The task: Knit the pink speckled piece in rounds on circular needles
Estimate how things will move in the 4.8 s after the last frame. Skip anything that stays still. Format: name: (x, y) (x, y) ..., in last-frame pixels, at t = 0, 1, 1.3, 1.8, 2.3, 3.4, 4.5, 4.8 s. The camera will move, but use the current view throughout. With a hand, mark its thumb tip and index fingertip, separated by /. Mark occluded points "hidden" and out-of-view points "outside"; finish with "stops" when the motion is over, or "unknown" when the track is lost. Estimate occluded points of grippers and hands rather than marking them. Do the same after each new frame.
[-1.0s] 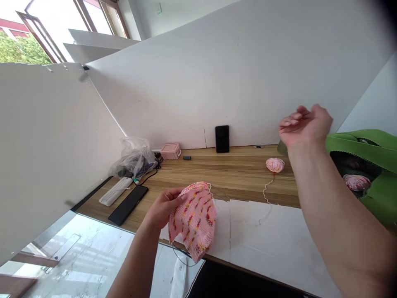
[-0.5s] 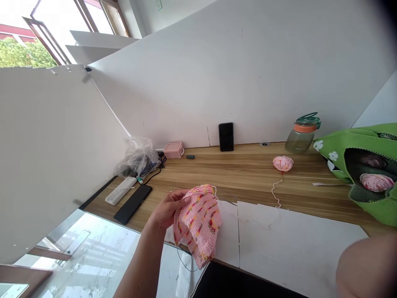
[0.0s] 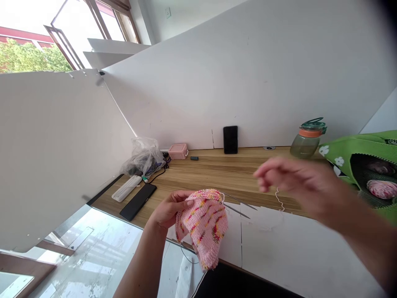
pink speckled knitting on circular needles: (204, 223) (198, 254) (194, 250) (203, 278) (222, 289) (251, 245) (250, 266) (245, 248)
left hand: (194, 203)/(200, 194) (184, 230)/(194, 213) (172, 229)/(182, 206) (189, 234)/(198, 213) (217, 259)/(228, 231) (194, 224)/(195, 222) (196, 207)/(202, 211) (203, 206)/(210, 207)

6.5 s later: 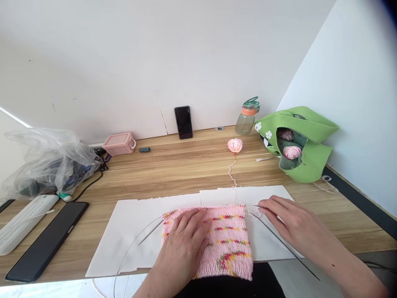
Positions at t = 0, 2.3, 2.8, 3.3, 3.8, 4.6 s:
pink speckled knitting on circular needles: (216, 240) (220, 206) (192, 155) (189, 160) (190, 161) (180, 159)
left hand: (203, 239)/(212, 225) (170, 186)/(167, 182) (166, 133)/(162, 141) (169, 166)/(171, 165) (198, 143)/(201, 144) (183, 134)/(183, 134)

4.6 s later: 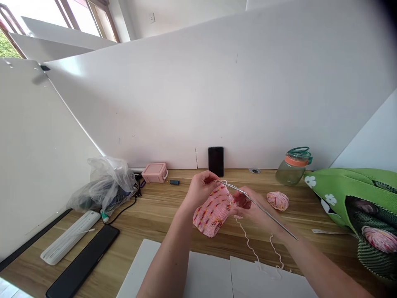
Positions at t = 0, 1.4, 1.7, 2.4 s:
left hand: (220, 183)/(220, 182) (217, 181)/(217, 180) (221, 197)/(219, 195) (221, 201)/(220, 200)
right hand: (229, 209)/(234, 201) (321, 177)/(316, 187) (295, 176)/(296, 176) (231, 217)/(225, 223)

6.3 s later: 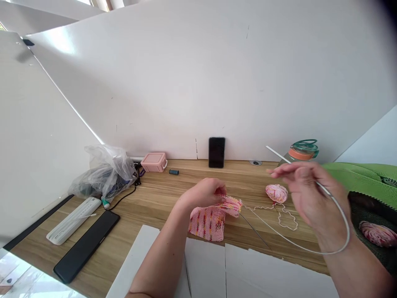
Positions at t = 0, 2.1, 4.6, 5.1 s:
left hand: (221, 200)/(224, 199) (226, 196)/(222, 193) (220, 193)/(218, 190) (219, 191)/(217, 189)

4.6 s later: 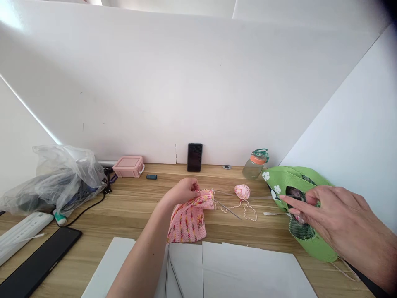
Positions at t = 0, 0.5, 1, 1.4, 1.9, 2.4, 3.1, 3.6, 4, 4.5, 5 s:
pink speckled knitting on circular needles: (189, 218) (189, 217) (189, 219) (189, 220) (191, 219) (192, 219) (193, 219) (192, 217) (192, 216) (195, 215) (204, 212)
left hand: (199, 195)/(197, 193) (197, 193)/(195, 192) (201, 196)/(198, 193) (205, 199)/(200, 195) (208, 201)/(202, 196) (209, 203)/(203, 198) (210, 203)/(211, 201) (210, 198)/(210, 198) (210, 196)/(210, 198) (212, 198)/(215, 199) (207, 193)/(208, 193)
right hand: (301, 212)/(281, 199) (318, 227)/(287, 212) (278, 208)/(265, 193) (277, 187)/(271, 183) (216, 199)/(219, 208) (222, 189)/(223, 196) (235, 179)/(238, 184) (298, 171)/(275, 180) (262, 181)/(252, 189) (227, 191)/(232, 202) (229, 192)/(232, 200)

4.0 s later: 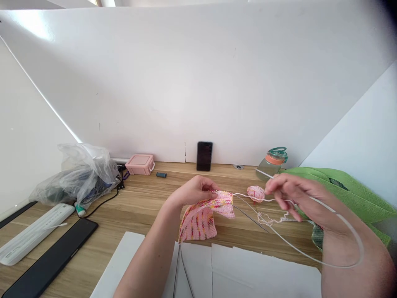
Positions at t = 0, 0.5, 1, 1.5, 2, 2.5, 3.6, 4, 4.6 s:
pink speckled knitting on circular needles: (202, 216) (205, 216) (214, 213) (223, 211) (229, 197) (226, 187) (225, 192) (227, 193) (223, 204)
left hand: (221, 197)/(221, 198) (222, 199)/(226, 200) (217, 194)/(218, 194) (207, 215)/(205, 216) (213, 208)/(210, 206) (205, 175)/(203, 181) (208, 181)/(210, 180) (212, 182)/(216, 182) (218, 196)/(215, 199)
right hand: (282, 183)/(268, 192) (239, 192)/(245, 204) (242, 194)/(245, 202) (248, 189)/(250, 195) (255, 181)/(256, 186) (258, 177)/(257, 183) (259, 188)/(257, 194) (261, 187)/(259, 192) (254, 186)/(253, 194)

